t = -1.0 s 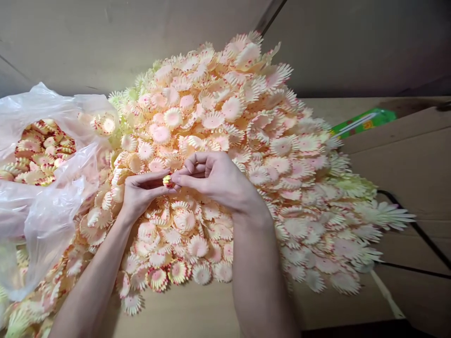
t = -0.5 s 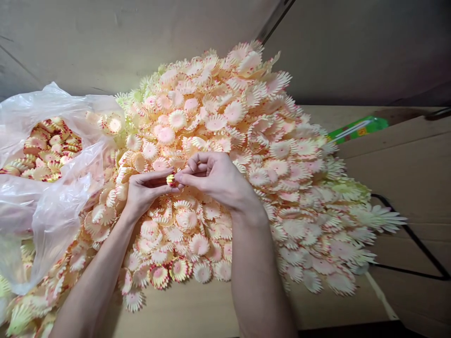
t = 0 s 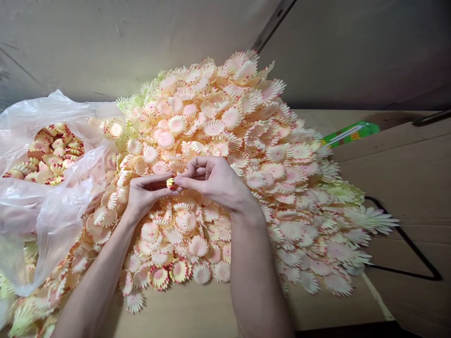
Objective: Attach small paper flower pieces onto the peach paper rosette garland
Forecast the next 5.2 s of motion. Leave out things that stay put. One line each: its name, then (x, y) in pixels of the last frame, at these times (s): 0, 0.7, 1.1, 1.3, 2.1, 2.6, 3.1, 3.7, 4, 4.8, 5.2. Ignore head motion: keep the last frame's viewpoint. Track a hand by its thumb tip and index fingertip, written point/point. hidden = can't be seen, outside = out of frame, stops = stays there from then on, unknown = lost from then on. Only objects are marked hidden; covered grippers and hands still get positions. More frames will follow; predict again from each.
small yellow red-tipped paper flower stack: (171, 183) (171, 184) (169, 181) (162, 177) (169, 181) (171, 182) (170, 183) (170, 180) (165, 181) (167, 181) (168, 177)
left hand: (176, 192)/(172, 176) (175, 191)/(172, 176) (174, 192)/(169, 174) (171, 188)/(163, 170) (174, 194)/(168, 173) (175, 196)/(169, 171) (176, 194)/(168, 183) (176, 191)/(163, 182) (168, 186)/(162, 178) (163, 182)/(162, 184) (169, 184)/(170, 183)
right hand: (172, 186)/(189, 178) (172, 183)/(188, 180) (175, 180)/(193, 176) (180, 175)/(202, 172) (175, 179)/(191, 177) (176, 179)/(191, 176) (178, 176)/(194, 174) (180, 174)/(197, 172) (173, 178)/(189, 176) (175, 176)/(195, 175) (171, 180)/(186, 179)

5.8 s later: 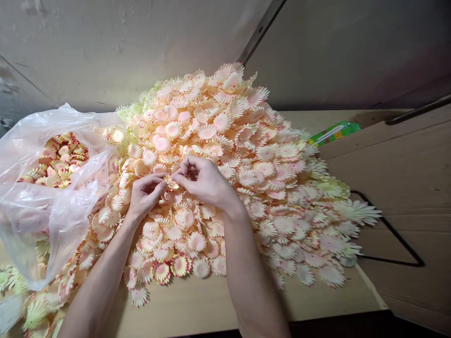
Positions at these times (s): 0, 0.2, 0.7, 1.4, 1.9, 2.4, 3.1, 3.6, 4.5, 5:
small yellow red-tipped paper flower stack: (171, 182) (171, 184) (169, 180) (169, 182) (168, 178) (165, 178) (162, 173) (163, 177) (168, 183) (168, 183)
left hand: (166, 183)/(168, 186) (165, 181)/(168, 186) (167, 184)/(170, 188) (163, 182)/(164, 188) (172, 187)/(161, 182) (165, 182)/(156, 178) (167, 187)/(156, 169) (170, 189)/(164, 169) (173, 194)/(167, 177) (173, 195)/(168, 176)
right hand: (174, 177)/(184, 177) (173, 180)/(183, 178) (171, 182)/(178, 180) (180, 178)/(172, 184) (178, 179)/(175, 182) (218, 151)/(211, 154) (168, 178)/(168, 180) (166, 189)/(165, 185) (171, 185)/(173, 180) (170, 186)/(174, 181)

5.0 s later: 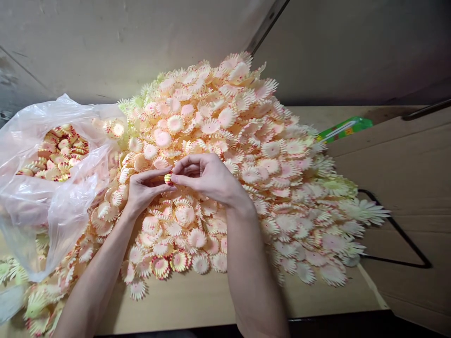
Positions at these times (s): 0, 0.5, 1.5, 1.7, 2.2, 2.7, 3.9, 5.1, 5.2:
left hand: (173, 190)/(169, 171) (169, 185)/(162, 168) (163, 176)/(161, 168) (164, 176)/(162, 174) (159, 172)/(160, 177) (161, 175)/(162, 177) (168, 175)/(161, 171) (175, 182)/(178, 169) (175, 183)/(178, 169)
right hand: (170, 181)/(175, 176) (180, 173)/(188, 170) (171, 176)/(176, 173) (173, 175)/(179, 173) (180, 174)/(183, 172) (171, 177)/(176, 182) (170, 187)/(171, 185) (178, 178)/(176, 177) (179, 177)/(177, 177)

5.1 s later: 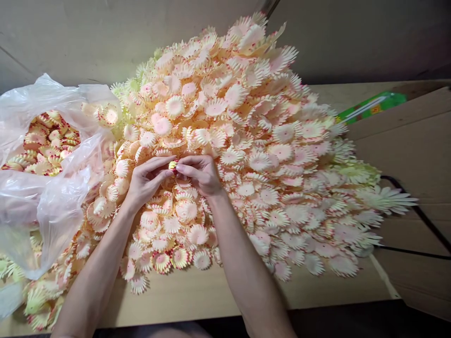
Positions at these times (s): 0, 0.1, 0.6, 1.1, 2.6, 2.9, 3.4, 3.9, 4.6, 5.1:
small yellow red-tipped paper flower stack: (173, 166) (172, 166) (174, 167) (160, 158) (152, 153) (166, 163) (169, 166) (170, 166) (159, 159) (154, 154)
left hand: (174, 174)/(177, 159) (174, 174)/(177, 159) (174, 175)/(177, 160) (161, 163)/(165, 153) (153, 158)/(152, 144) (169, 172)/(169, 157) (171, 173)/(172, 159) (172, 174)/(173, 160) (161, 164)/(162, 154) (158, 160)/(159, 150)
right hand: (177, 168)/(176, 168) (178, 168)/(176, 168) (179, 169)/(177, 168) (181, 168)/(182, 171) (180, 170)/(190, 179) (181, 163)/(180, 168) (177, 168)/(176, 166) (177, 169)/(177, 169) (182, 172)/(183, 174) (174, 175)/(181, 180)

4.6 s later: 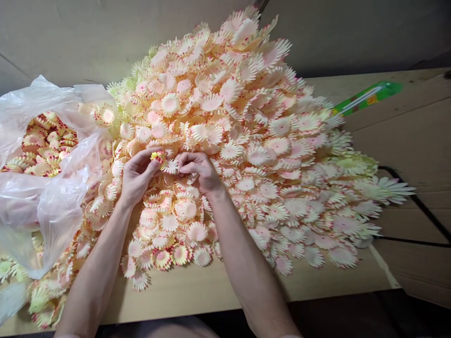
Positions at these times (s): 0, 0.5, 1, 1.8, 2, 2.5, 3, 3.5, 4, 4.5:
small yellow red-tipped paper flower stack: (156, 157) (151, 153) (165, 163) (168, 166) (167, 162) (160, 159) (162, 159) (162, 158) (152, 154) (164, 162)
left hand: (159, 162)/(159, 152) (156, 158)/(156, 149) (168, 172)/(167, 157) (172, 174)/(172, 160) (168, 170)/(167, 157) (162, 164)/(163, 154) (159, 164)/(159, 155) (162, 165)/(160, 157) (152, 156)/(147, 153) (164, 168)/(160, 159)
right hand: (179, 169)/(181, 171) (172, 173)/(178, 177) (176, 165)/(174, 165) (175, 166)/(174, 167) (175, 166)/(176, 168) (179, 170)/(178, 169) (177, 163)/(177, 170) (173, 168)/(174, 172) (174, 182)/(181, 183) (176, 160)/(180, 170)

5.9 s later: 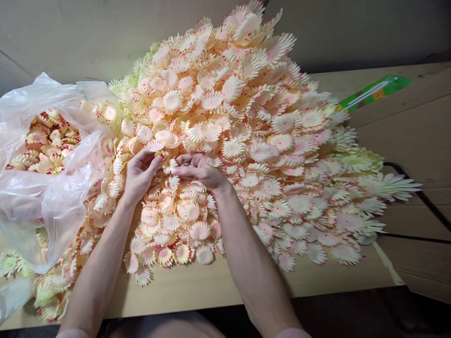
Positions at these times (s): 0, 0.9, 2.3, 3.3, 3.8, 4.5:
small yellow red-tipped paper flower stack: (160, 155) (156, 152) (165, 156) (163, 152) (167, 160) (169, 162)
left hand: (162, 158)/(159, 156) (156, 153)/(155, 152) (166, 162)/(166, 150) (161, 158)/(160, 149) (170, 171)/(169, 155) (172, 173)/(172, 157)
right hand: (172, 171)/(176, 173) (176, 185)/(188, 186) (177, 167)/(179, 169) (175, 169)/(187, 171) (176, 162)/(176, 164) (177, 164)/(175, 163)

